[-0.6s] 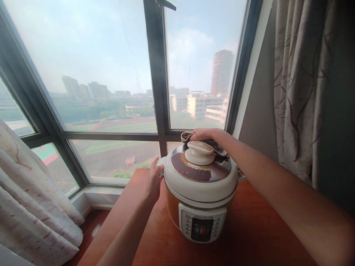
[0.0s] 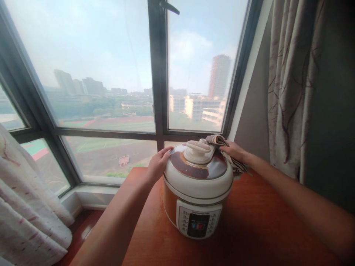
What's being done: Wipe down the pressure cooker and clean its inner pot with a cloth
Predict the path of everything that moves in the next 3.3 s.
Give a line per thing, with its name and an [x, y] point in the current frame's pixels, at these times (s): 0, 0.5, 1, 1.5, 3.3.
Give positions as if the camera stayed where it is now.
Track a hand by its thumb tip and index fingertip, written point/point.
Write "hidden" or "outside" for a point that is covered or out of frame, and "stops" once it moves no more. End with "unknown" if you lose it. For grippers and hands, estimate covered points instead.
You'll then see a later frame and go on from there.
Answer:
gray patterned cloth: [229, 151] [222, 174] [199, 186] [190, 174] [188, 170]
left hand: [170, 153]/[174, 149] [168, 150]/[173, 149] [161, 147]/[168, 146] [164, 153]/[165, 150] [172, 158]/[174, 153]
right hand: [218, 148]/[214, 146] [215, 192]/[207, 170] [167, 199]/[161, 182] [155, 184]/[154, 172] [153, 168]/[157, 160]

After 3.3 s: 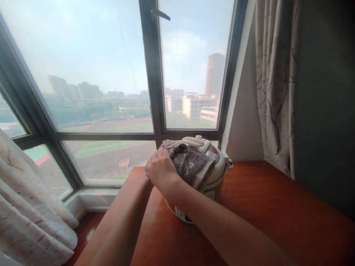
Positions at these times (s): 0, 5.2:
gray patterned cloth: [185, 164] [160, 182]
right hand: [152, 164]/[155, 157] [161, 209]/[134, 194]

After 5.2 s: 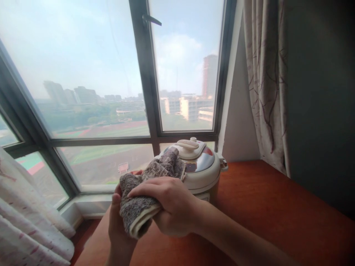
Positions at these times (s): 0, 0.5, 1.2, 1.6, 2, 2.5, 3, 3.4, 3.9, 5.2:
gray patterned cloth: [151, 188] [158, 195] [189, 223] [185, 206] [184, 212] [185, 209] [186, 191] [167, 188] [164, 178] [153, 171]
white and brown pressure cooker lid: [191, 160] [191, 160] [191, 160] [191, 160] [191, 160] [191, 160] [191, 160] [191, 160] [191, 160] [184, 167]
right hand: [151, 216]/[124, 202] [172, 182]/[162, 175] [201, 176]/[194, 171] [210, 187]/[195, 180] [214, 183]/[211, 170] [206, 170]/[205, 161] [198, 158]/[197, 153] [171, 162]/[172, 157] [167, 165]/[170, 159] [176, 147]/[184, 145]

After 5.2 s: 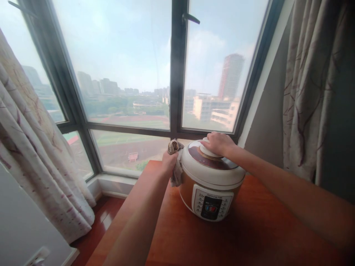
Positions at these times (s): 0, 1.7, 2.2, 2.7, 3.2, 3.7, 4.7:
gray patterned cloth: [176, 161] [175, 160] [175, 160] [174, 162] [166, 163] [186, 151] [187, 145]
white and brown pressure cooker lid: [212, 160] [296, 225] [284, 221] [286, 218] stops
gold and white pressure cooker body: [209, 197] [209, 197] [209, 197] [209, 197] [209, 197] [212, 193] [210, 178]
black-lined inner pot: hidden [212, 161] [212, 161] [212, 161] [212, 161] [213, 160] [211, 150]
left hand: [179, 154]/[179, 151] [180, 152]/[177, 151] [179, 152]/[178, 150] [175, 152]/[174, 154] [166, 153]/[165, 153] [191, 148]/[189, 145] [189, 146]/[187, 141]
right hand: [201, 141]/[208, 141] [280, 193]/[285, 194] [269, 193]/[275, 195] [267, 166]/[263, 165] [244, 159]/[241, 157] [239, 160]/[238, 156] [233, 152]/[230, 148]

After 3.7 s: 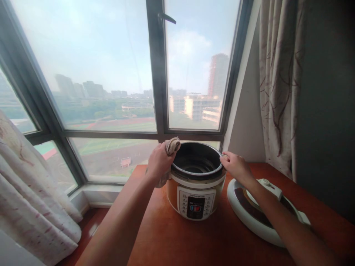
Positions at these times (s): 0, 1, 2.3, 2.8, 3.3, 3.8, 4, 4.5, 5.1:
gray patterned cloth: [169, 154] [171, 147] [173, 143] [171, 132] [165, 134] [155, 231] [163, 235] [165, 233] outside
gold and white pressure cooker body: [196, 194] [196, 178] [198, 164] stops
black-lined inner pot: [196, 160] [196, 150] [197, 145] [196, 137] [208, 149] [219, 239] [213, 245] [208, 240] [200, 219]
left hand: [174, 151]/[171, 147] [174, 148]/[172, 143] [177, 143]/[175, 138] [174, 132]/[173, 126] [172, 134]/[167, 126] [164, 229]/[157, 223] [167, 233]/[166, 217] [171, 222]/[173, 206] outside/[258, 265]
right hand: [221, 157]/[221, 154] [217, 150]/[214, 146] [212, 135]/[212, 136] [216, 129]/[218, 126] [239, 138]/[242, 137] unknown

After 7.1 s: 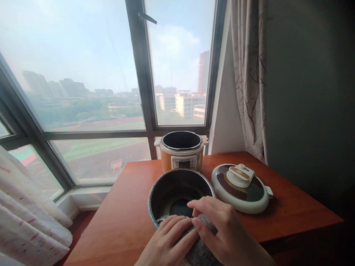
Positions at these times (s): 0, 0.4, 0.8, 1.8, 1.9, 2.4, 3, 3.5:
gray patterned cloth: [199, 244] [185, 238] [181, 237] [180, 238] [180, 239] [179, 239] [189, 236] [185, 240]
left hand: [193, 260]/[202, 231] [166, 234]/[182, 218] [158, 207]/[167, 206] [157, 208]/[164, 211] [157, 208]/[165, 210] [155, 211]/[166, 199] [158, 222]/[169, 213] [161, 216]/[172, 211]
right hand: [196, 219]/[187, 207] [186, 241]/[183, 220] [183, 258]/[187, 234] [180, 257]/[178, 234] [180, 253]/[178, 233] outside/[182, 240] [196, 254]/[198, 234] [185, 263]/[186, 243]

